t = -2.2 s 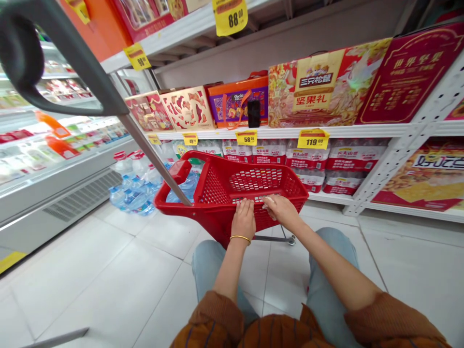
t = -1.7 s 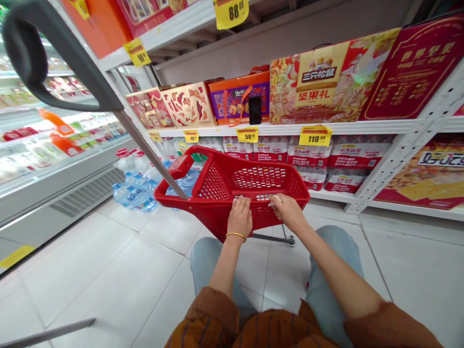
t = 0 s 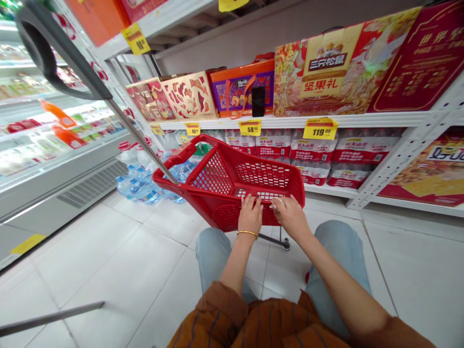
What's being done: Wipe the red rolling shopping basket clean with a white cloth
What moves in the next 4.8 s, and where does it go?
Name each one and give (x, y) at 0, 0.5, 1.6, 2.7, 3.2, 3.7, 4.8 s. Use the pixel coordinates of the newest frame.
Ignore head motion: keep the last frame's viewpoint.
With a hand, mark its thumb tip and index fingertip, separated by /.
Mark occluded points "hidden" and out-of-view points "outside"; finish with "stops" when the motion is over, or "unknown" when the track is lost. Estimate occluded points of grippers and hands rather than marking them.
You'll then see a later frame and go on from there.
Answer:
white cloth: (274, 204) (262, 201) (276, 216) (280, 210) (285, 212) (278, 213) (282, 211)
left hand: (260, 206)/(262, 199) (257, 206)/(260, 199) (251, 206)/(253, 199) (273, 214)/(271, 210) (272, 215)/(270, 211) (267, 215)/(268, 211) (268, 216)/(265, 213)
right hand: (274, 208)/(272, 201) (266, 207)/(260, 198) (274, 210)/(272, 202) (282, 216)/(273, 210) (287, 220)/(276, 214) (280, 220)/(270, 214) (283, 219)/(276, 217)

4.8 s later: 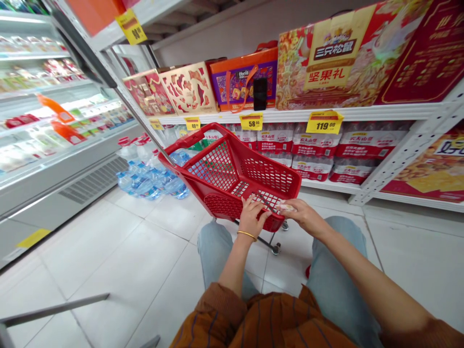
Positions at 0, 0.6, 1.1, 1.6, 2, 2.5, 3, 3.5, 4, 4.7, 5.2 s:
red rolling shopping basket: (236, 180) (244, 179) (250, 176) (256, 175) (257, 174) (256, 174) stops
white cloth: (284, 207) (277, 216) (274, 217) (277, 217) (285, 213) (292, 207) (284, 213) (295, 205) (284, 215) (296, 206) (290, 205)
left hand: (270, 212)/(267, 208) (260, 213)/(259, 213) (266, 223)/(271, 220) (275, 224)/(272, 208) (281, 223)/(279, 210) (279, 222)/(280, 218) (279, 223)/(281, 219) (281, 223)/(281, 222) (279, 225)/(282, 219) (277, 226)/(278, 223) (272, 226)/(273, 223)
right hand: (285, 214)/(278, 212) (279, 221)/(270, 219) (274, 224)/(266, 220) (278, 225)/(270, 216) (289, 221)/(279, 214) (297, 216)/(287, 206) (286, 222)/(276, 215) (297, 214)/(288, 205) (284, 225)/(274, 216) (294, 213)/(287, 206) (292, 214)/(283, 207)

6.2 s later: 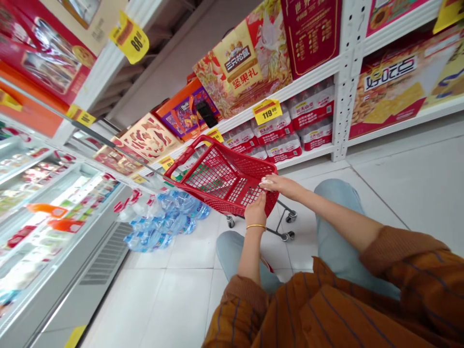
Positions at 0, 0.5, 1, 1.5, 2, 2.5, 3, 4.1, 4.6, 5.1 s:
red rolling shopping basket: (226, 180) (228, 178) (228, 179) (231, 176) (234, 178) (236, 176) (236, 177) stops
white cloth: (266, 181) (266, 180) (264, 184) (272, 183) (263, 205) (261, 210) (266, 215) (265, 213) (267, 196) (265, 196)
left hand: (260, 206)/(264, 193) (258, 208)/(264, 194) (258, 208)/(264, 194) (257, 205)/(266, 195) (253, 213)/(260, 203) (252, 214)/(261, 207) (254, 214)/(264, 206) (255, 214)/(265, 206) (260, 203)/(265, 194) (256, 206)/(263, 197)
right hand: (267, 189)/(260, 187) (269, 188)/(259, 185) (270, 191)/(260, 186) (271, 185)/(270, 178) (261, 210)/(260, 200) (261, 211)/(259, 206) (267, 215)/(264, 211) (267, 213)/(263, 210) (266, 199)/(265, 192) (260, 207)/(262, 195)

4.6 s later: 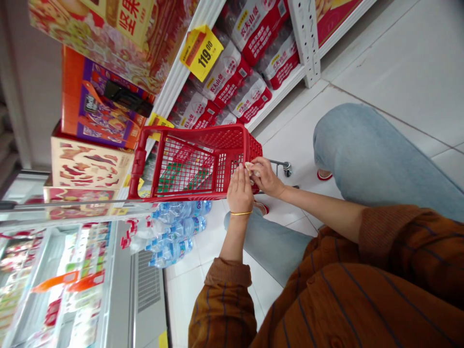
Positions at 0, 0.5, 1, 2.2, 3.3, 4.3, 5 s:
red rolling shopping basket: (205, 161) (205, 161) (205, 166) (205, 168) (208, 165) (213, 163) (216, 160)
white cloth: (251, 169) (249, 171) (249, 181) (245, 178) (248, 166) (257, 171) (244, 160)
left hand: (246, 182)/(247, 169) (244, 188)/(247, 174) (244, 193)/(245, 178) (241, 195)/(244, 180) (243, 186)/(244, 172) (246, 188)/(242, 173) (248, 180)/(243, 167)
right hand: (251, 175)/(246, 167) (250, 186)/(244, 172) (254, 188)/(246, 179) (246, 184)/(240, 171) (251, 172)/(245, 158) (259, 179)/(254, 168) (247, 168)/(239, 155)

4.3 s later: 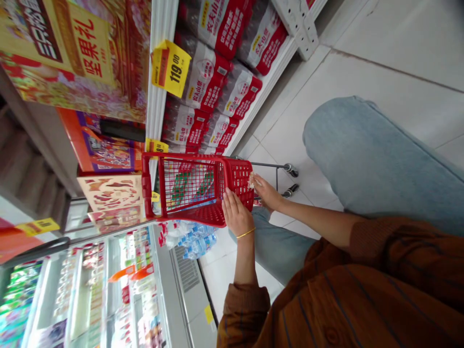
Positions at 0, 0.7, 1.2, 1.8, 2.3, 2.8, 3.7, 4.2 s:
white cloth: (252, 181) (230, 181) (233, 181) (247, 182) (238, 181) (238, 177) (236, 176) (246, 178)
right hand: (255, 188)/(247, 178) (234, 189)/(224, 177) (237, 191)/(227, 181) (251, 189)/(243, 180) (236, 192)/(231, 181) (242, 183)/(234, 171) (240, 184)/(231, 176) (248, 184)/(242, 175)

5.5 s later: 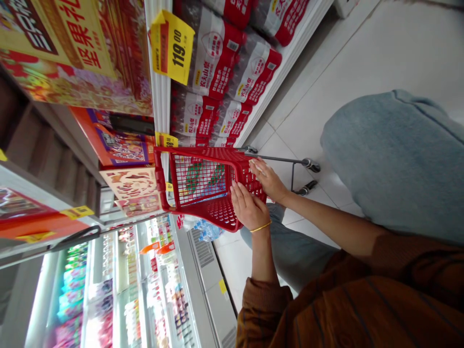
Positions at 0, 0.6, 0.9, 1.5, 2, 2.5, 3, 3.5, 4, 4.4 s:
red rolling shopping basket: (215, 186) (216, 184) (215, 184) (211, 187) (201, 194) (200, 200) (202, 202) (202, 209) (200, 213) (201, 214)
white cloth: (254, 168) (259, 165) (241, 168) (259, 165) (242, 172) (237, 173) (236, 176) (231, 184) (235, 199) (236, 209)
left hand: (251, 196)/(240, 181) (250, 195)/(238, 182) (247, 188)/(234, 176) (250, 179)/(233, 174) (247, 183)/(238, 175) (250, 190)/(243, 179) (252, 194)/(245, 181) (254, 206)/(248, 195) (251, 222)/(253, 212) (246, 230)/(254, 225)
right hand: (255, 175)/(248, 164) (260, 169)/(253, 157) (242, 178)/(233, 164) (258, 172)/(254, 161) (248, 176)/(237, 166) (242, 180)/(232, 175) (238, 179)/(233, 176) (231, 187)/(230, 184) (239, 203)/(235, 199) (242, 216)/(236, 212)

